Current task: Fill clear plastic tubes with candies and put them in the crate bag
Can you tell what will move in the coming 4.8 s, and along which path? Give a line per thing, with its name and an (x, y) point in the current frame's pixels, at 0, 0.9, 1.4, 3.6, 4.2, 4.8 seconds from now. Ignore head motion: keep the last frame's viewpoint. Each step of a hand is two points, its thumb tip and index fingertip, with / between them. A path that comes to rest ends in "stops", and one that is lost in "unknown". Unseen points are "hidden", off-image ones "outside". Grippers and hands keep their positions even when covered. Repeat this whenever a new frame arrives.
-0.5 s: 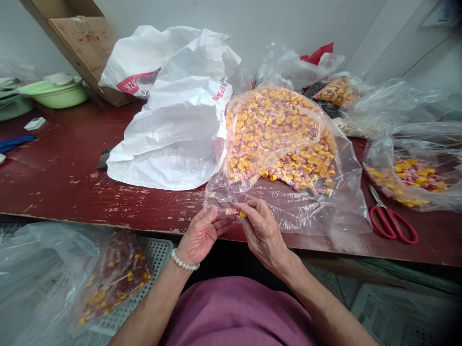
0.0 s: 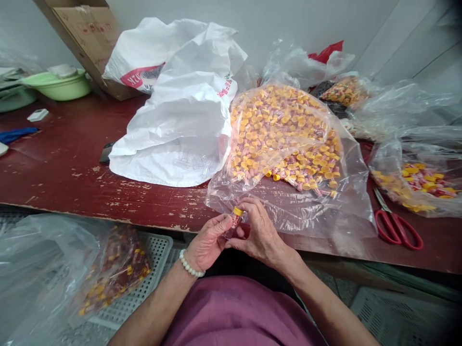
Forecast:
clear plastic tube with yellow-capped candy: (235, 220) (180, 165) hidden hidden hidden hidden
left hand: (234, 220)/(239, 224) (188, 168)/(190, 165) unknown
right hand: (227, 243)/(236, 211) (281, 189)/(280, 179) (272, 185)/(268, 179) (269, 182)/(277, 171) (276, 185)/(271, 177) (276, 182)/(276, 176)

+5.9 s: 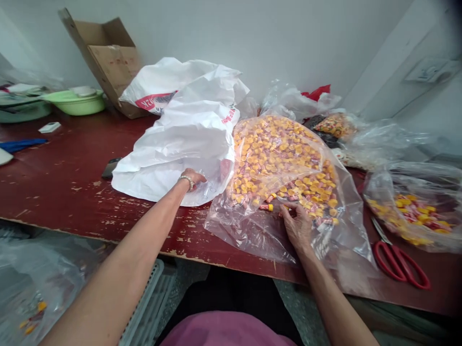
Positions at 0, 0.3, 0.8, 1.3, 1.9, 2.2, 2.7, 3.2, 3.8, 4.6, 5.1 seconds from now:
bunch of clear plastic tubes: (192, 187) (198, 196) (231, 234) (229, 231) (238, 239) (238, 240) (231, 238) (237, 243) (228, 246) (160, 256) hidden
red candy with yellow cap: (266, 207) (276, 207) (237, 230) (230, 225) hidden hidden hidden hidden hidden hidden hidden
red candy with yellow cap: hidden hidden (269, 211) (264, 210) (252, 241) (247, 240) hidden hidden hidden hidden hidden
red candy with yellow cap: hidden hidden hidden hidden (278, 203) (278, 203) (275, 200) (246, 246) hidden hidden hidden
right hand: (284, 206)/(286, 207) (274, 206)/(275, 205) (235, 243)/(240, 228) (259, 215)/(260, 209) (258, 239)/(248, 227) (262, 249)/(248, 237) (277, 202)/(270, 197) (254, 248)/(239, 236) (223, 287)/(228, 244) (193, 281)/(195, 232) (268, 209)/(275, 201)

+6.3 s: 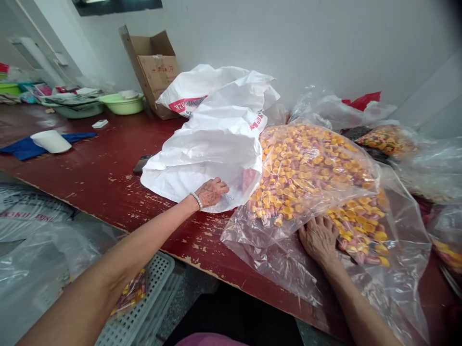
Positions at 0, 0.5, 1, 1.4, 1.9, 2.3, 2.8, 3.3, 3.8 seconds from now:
bunch of clear plastic tubes: hidden hidden hidden hidden (222, 173) (221, 208) (256, 263) (252, 255) (260, 260)
red candy with yellow cap: hidden hidden hidden hidden hidden (328, 219) (290, 253) (295, 251) (281, 257)
left hand: (219, 194)/(224, 196) (220, 182)/(227, 179) (231, 188)/(235, 192) (218, 173)/(221, 169) (220, 181)/(221, 177) (232, 209)/(231, 199) (281, 286)/(278, 267) (268, 268)/(267, 251) (275, 272)/(275, 260)
right hand: (300, 221)/(307, 217) (300, 221)/(307, 219) (301, 222)/(307, 217) (302, 221)/(308, 219) (300, 224)/(302, 217) (332, 220)/(329, 215) (295, 243)/(293, 234) (293, 254)/(285, 232) (288, 265)/(284, 236)

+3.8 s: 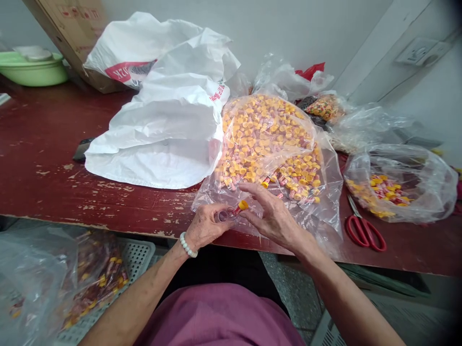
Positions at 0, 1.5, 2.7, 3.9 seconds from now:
bunch of clear plastic tubes: (224, 215) (236, 216) (234, 214) (228, 226)
left hand: (237, 221)/(237, 213) (247, 224)/(244, 212) (245, 224)/(238, 221) (241, 237)/(241, 233)
right hand: (244, 212)/(239, 190) (272, 201)/(271, 197) (262, 192)/(264, 188) (226, 239)/(228, 226)

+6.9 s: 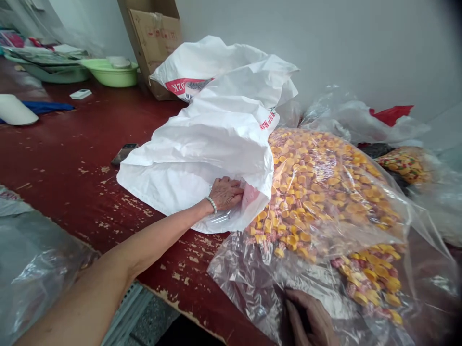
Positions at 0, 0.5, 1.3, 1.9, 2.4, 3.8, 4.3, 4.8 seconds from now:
bunch of clear plastic tubes: hidden hidden hidden hidden (194, 192) (205, 207) (217, 297) (257, 341)
red candy with yellow cap: hidden hidden hidden hidden hidden (325, 271) (318, 260) outside
left hand: (242, 194)/(243, 195) (210, 200)/(224, 197) (192, 228)/(202, 226) (207, 223)/(212, 222) (196, 199)/(197, 196) (212, 221)/(216, 208) (239, 325)/(240, 288) outside/(280, 338)
right hand: (291, 306)/(287, 295) (291, 306)/(288, 297) (291, 309)/(288, 299) (293, 308)/(288, 299) (293, 308)/(289, 299) (321, 284)/(318, 270) (319, 263)/(318, 259) outside

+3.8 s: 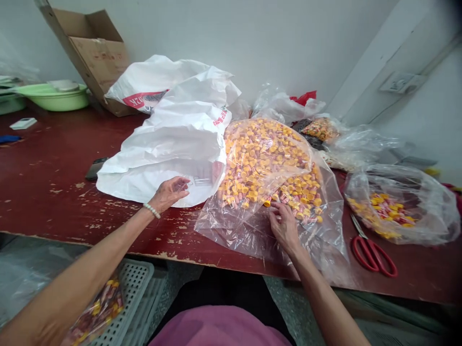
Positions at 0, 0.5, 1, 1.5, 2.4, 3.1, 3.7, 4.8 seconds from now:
bunch of clear plastic tubes: (180, 185) (198, 228) (227, 243) (231, 247) (229, 240) (242, 262) (222, 244) (214, 251)
red candy with yellow cap: (270, 203) (269, 201) (239, 242) (240, 245) hidden hidden hidden hidden
left hand: (188, 193)/(190, 185) (214, 236)/(213, 221) (242, 250)/(241, 238) (243, 255)/(239, 245) (243, 249)/(241, 237) (257, 276)/(257, 269) (233, 250)/(229, 246) (231, 259)/(233, 251)
right hand: (269, 211)/(267, 205) (270, 203)/(270, 202) (250, 245)/(242, 236) (229, 270)/(239, 244) (255, 235)/(247, 228) (245, 218)/(240, 213) (260, 201)/(259, 199) (211, 290)/(223, 232)

